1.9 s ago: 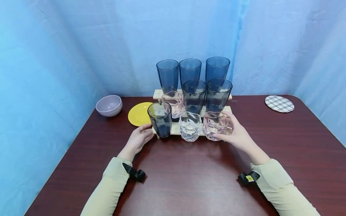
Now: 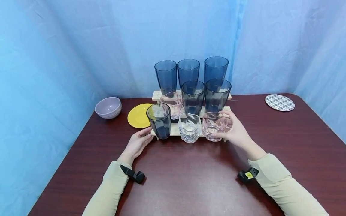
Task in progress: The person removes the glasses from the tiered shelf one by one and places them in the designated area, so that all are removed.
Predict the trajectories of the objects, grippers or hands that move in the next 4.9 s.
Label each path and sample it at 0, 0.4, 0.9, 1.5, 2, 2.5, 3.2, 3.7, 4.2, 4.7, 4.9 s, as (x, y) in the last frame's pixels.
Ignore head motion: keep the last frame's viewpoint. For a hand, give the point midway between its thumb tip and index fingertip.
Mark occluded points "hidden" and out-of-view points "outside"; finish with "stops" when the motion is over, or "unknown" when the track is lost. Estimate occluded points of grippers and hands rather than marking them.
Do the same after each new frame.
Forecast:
short pink textured glass: (215, 126) (217, 125) (225, 126) (242, 124) (254, 118) (260, 115) (262, 113) (262, 111) (263, 110) (265, 109) (266, 109)
right hand: (218, 122) (220, 121) (228, 122) (245, 120) (258, 114) (264, 110) (266, 107) (267, 106) (268, 106) (270, 105) (271, 104)

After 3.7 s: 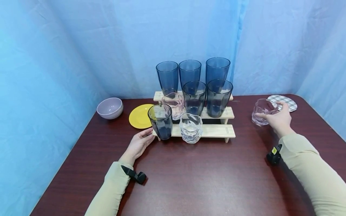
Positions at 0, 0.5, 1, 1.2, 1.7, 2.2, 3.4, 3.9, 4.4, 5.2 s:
right hand: (269, 107) (270, 107) (272, 106) (273, 105) (274, 105) (279, 104) (262, 114) (243, 117) (229, 121) (210, 125)

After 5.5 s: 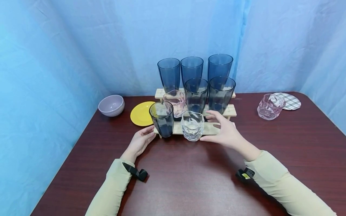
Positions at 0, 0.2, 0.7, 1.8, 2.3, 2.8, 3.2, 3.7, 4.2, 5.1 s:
short clear textured glass: (192, 126) (192, 126) (193, 126) (193, 126) (192, 126) (193, 127) (197, 130) (209, 130) (227, 126) (247, 122)
right hand: (205, 124) (201, 125) (198, 125) (195, 123) (195, 123) (196, 124) (200, 126) (212, 127) (230, 123) (251, 118)

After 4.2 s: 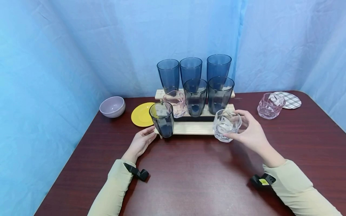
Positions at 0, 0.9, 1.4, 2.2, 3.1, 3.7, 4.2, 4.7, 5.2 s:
short clear textured glass: (227, 126) (246, 122) (250, 114) (248, 110) (247, 109) stops
right hand: (230, 122) (250, 118) (255, 111) (252, 106) stops

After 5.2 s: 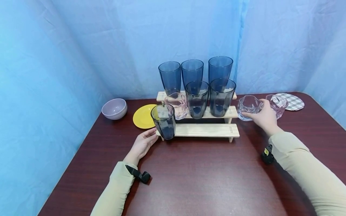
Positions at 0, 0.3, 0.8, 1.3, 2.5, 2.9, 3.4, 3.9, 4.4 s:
right hand: (253, 106) (255, 107) (257, 113) (253, 115) (219, 118) (201, 120) (189, 119) (180, 118) (172, 118)

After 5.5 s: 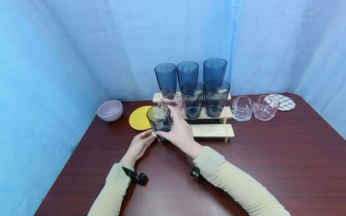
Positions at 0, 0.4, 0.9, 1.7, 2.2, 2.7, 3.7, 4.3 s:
tall smoky gray glass: (160, 122) (160, 123) (160, 124) (167, 128) (184, 132) (203, 134) (247, 127) (273, 125)
right hand: (165, 118) (164, 119) (164, 119) (172, 124) (189, 129) (209, 132) (252, 125) (279, 123)

